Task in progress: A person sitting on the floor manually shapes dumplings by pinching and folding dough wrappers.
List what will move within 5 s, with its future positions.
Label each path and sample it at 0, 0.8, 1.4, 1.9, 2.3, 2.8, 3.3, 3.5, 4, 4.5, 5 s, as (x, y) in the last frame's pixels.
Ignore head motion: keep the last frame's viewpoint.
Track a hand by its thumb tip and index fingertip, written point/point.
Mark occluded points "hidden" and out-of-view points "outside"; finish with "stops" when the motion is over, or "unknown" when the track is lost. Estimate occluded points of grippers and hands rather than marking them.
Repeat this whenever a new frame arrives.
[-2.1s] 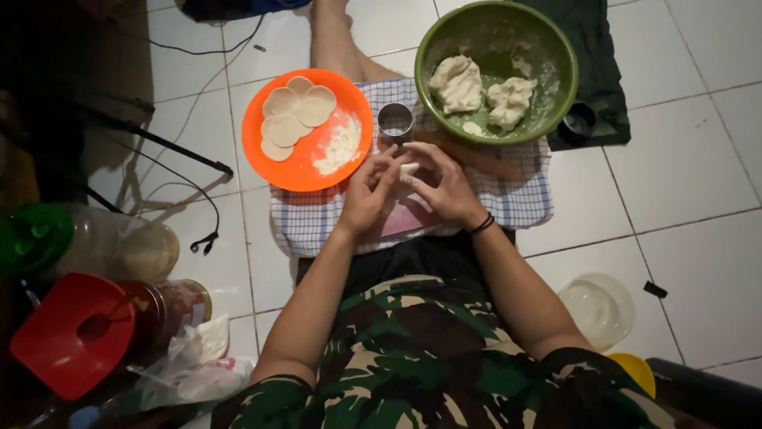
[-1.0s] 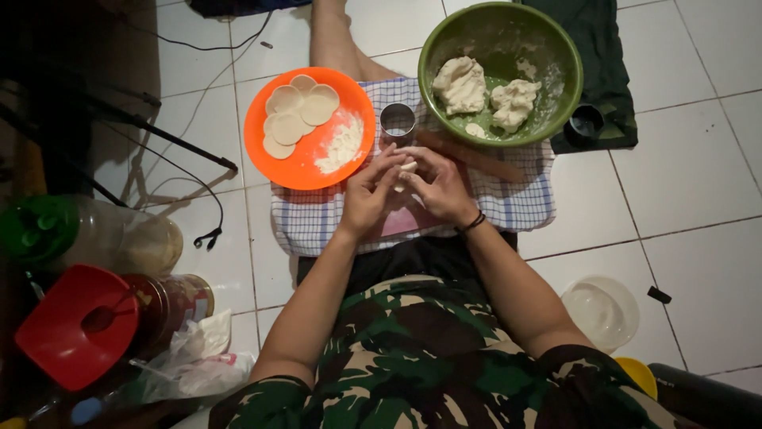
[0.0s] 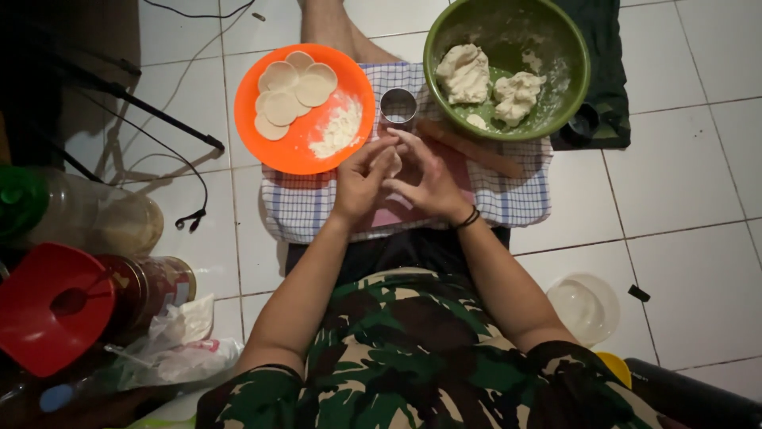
small piece of white dough: (393, 163) (402, 149) (399, 159) (397, 149) (397, 154) stops
left hand: (396, 153)/(399, 135) (391, 153)/(397, 139) (396, 154)/(406, 145) (381, 144)/(396, 121) (397, 153)/(403, 132) (388, 150)/(397, 127) (390, 152)/(402, 145) (396, 152)/(406, 147) (397, 157)/(400, 142) (398, 160)/(401, 143) (388, 150)/(394, 137)
right hand: (380, 188)/(387, 131) (393, 164)/(400, 126) (389, 168)/(391, 128) (403, 154)/(416, 110) (388, 164)/(397, 122) (398, 166)/(406, 120) (389, 170)/(395, 124) (390, 171)/(395, 124) (394, 162)/(401, 128) (392, 161)/(395, 132) (387, 166)/(393, 132)

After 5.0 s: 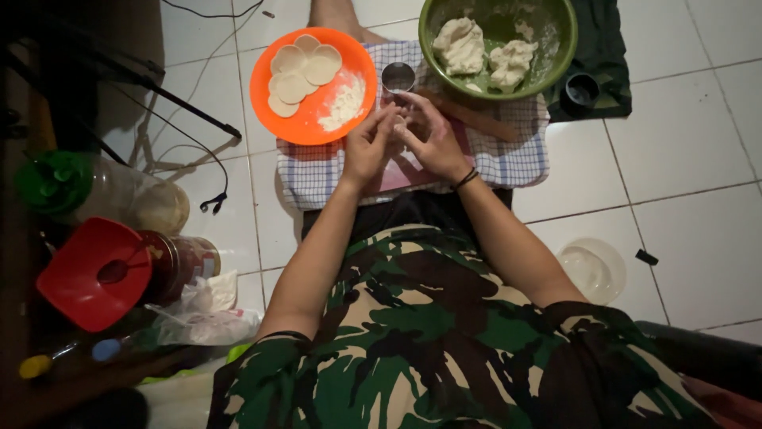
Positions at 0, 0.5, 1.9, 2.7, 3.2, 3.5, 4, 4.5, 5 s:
small piece of white dough: (398, 122) (396, 125) (399, 121) (393, 122) (397, 125) (396, 131) (399, 137) (400, 129) (402, 126)
left hand: (391, 116)/(397, 103) (404, 123)/(406, 109) (391, 119)/(399, 105) (399, 123)/(402, 108) (397, 121)/(401, 107) (392, 123)/(397, 107) (395, 126)/(396, 107) (390, 121)/(384, 108) (405, 131)/(411, 110)
right hand: (390, 132)/(395, 96) (397, 129)/(398, 96) (401, 126)/(407, 83) (389, 135)/(391, 93) (387, 139)/(388, 99) (391, 142)/(393, 101) (393, 144)/(394, 102) (396, 139)/(400, 94) (396, 141)/(390, 94)

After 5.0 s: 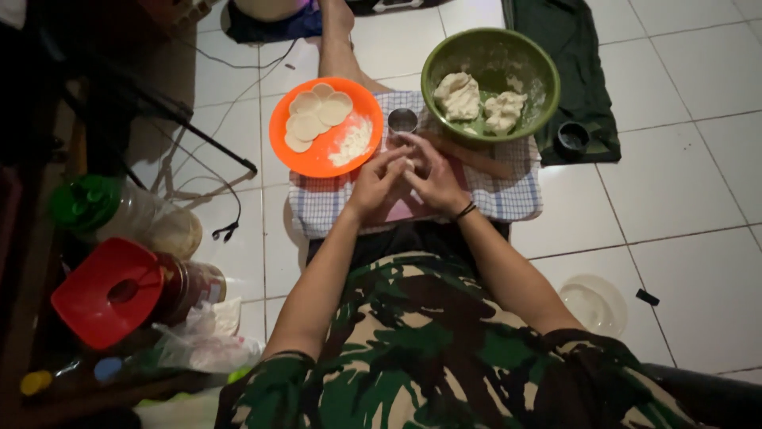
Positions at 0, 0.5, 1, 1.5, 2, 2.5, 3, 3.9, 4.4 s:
small piece of white dough: (406, 164) (392, 158) (396, 150) (395, 152) (391, 153) (396, 156) stops
left hand: (408, 169)/(415, 151) (404, 155)/(406, 137) (390, 140)/(397, 132) (396, 147)/(403, 136) (396, 146)/(400, 133) (395, 147)/(399, 136) (398, 150)/(397, 135) (402, 155)/(406, 141) (401, 150)/(405, 142)
right hand: (400, 177)/(395, 136) (399, 173)/(397, 130) (397, 160)/(407, 120) (393, 166)/(399, 123) (383, 176)/(389, 128) (396, 163)/(402, 123) (404, 161)/(414, 124) (404, 161)/(408, 130) (393, 170)/(399, 131)

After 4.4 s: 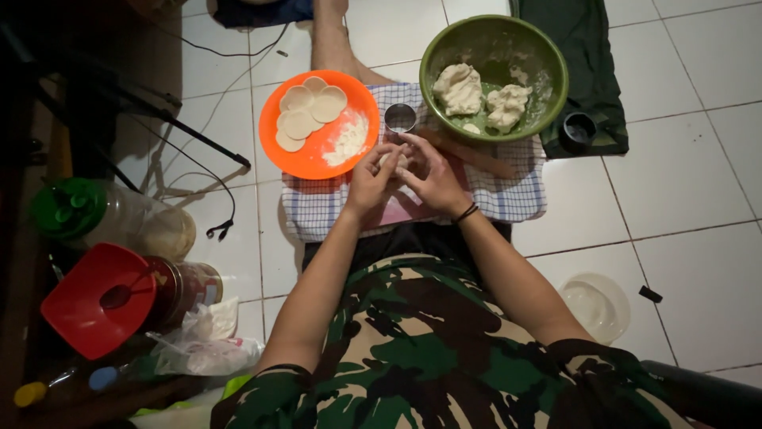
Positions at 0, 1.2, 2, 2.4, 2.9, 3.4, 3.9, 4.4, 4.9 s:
left hand: (397, 153)/(402, 144) (396, 156)/(404, 146) (384, 150)/(387, 133) (390, 152)/(388, 132) (391, 150)/(393, 136) (392, 151)/(391, 140) (381, 147)/(402, 139) (387, 153)/(402, 140) (390, 152)/(399, 134)
right hand: (390, 176)/(395, 135) (390, 178)/(392, 134) (391, 164)/(392, 138) (390, 167)/(390, 150) (388, 166)/(390, 140) (400, 159)/(407, 127) (394, 163)/(409, 116) (383, 176)/(392, 128) (385, 172)/(394, 124)

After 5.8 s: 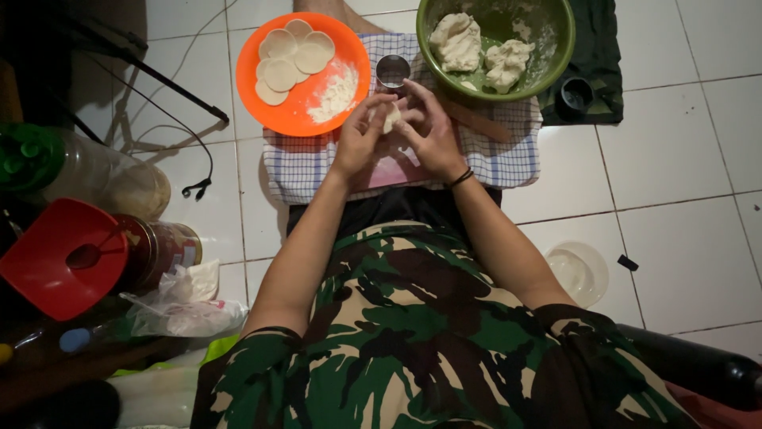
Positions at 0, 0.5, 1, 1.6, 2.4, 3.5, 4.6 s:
left hand: (385, 109)/(392, 92) (389, 113)/(395, 98) (393, 113)/(407, 106) (381, 108)/(396, 93) (383, 111)/(397, 101) (383, 110)/(393, 99) (399, 126)/(401, 122)
right hand: (396, 126)/(405, 82) (394, 123)/(406, 78) (377, 139)/(387, 89) (391, 135)/(398, 84) (394, 132)/(406, 78) (396, 129)/(405, 81) (400, 125)/(406, 83)

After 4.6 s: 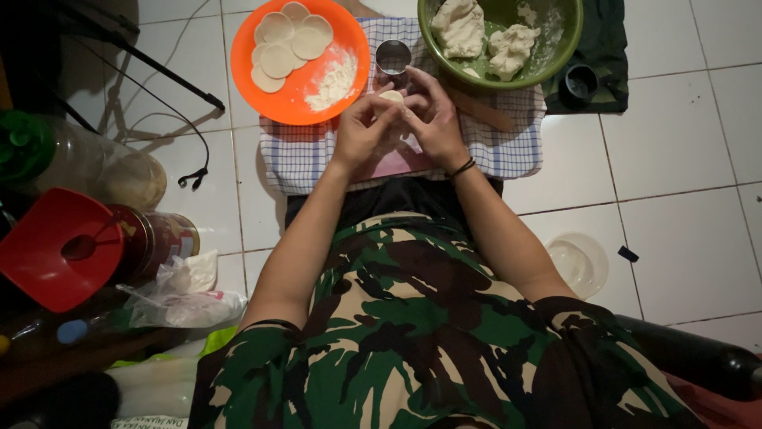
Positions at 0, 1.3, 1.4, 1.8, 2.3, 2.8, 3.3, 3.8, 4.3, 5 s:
left hand: (398, 115)/(401, 111) (394, 110)/(400, 105) (392, 110)/(400, 102) (398, 113)/(403, 102) (397, 110)/(403, 101) (399, 113)/(405, 98) (400, 115)/(405, 105) (399, 113)/(405, 104) (394, 108)/(401, 97) (391, 110)/(380, 73)
right hand: (399, 114)/(407, 70) (396, 112)/(403, 73) (397, 112)/(403, 73) (401, 110)/(408, 71) (400, 110)/(405, 73) (402, 108)/(408, 72) (403, 109)/(407, 73) (403, 109)/(406, 73) (403, 105)/(405, 72) (424, 91)/(415, 97)

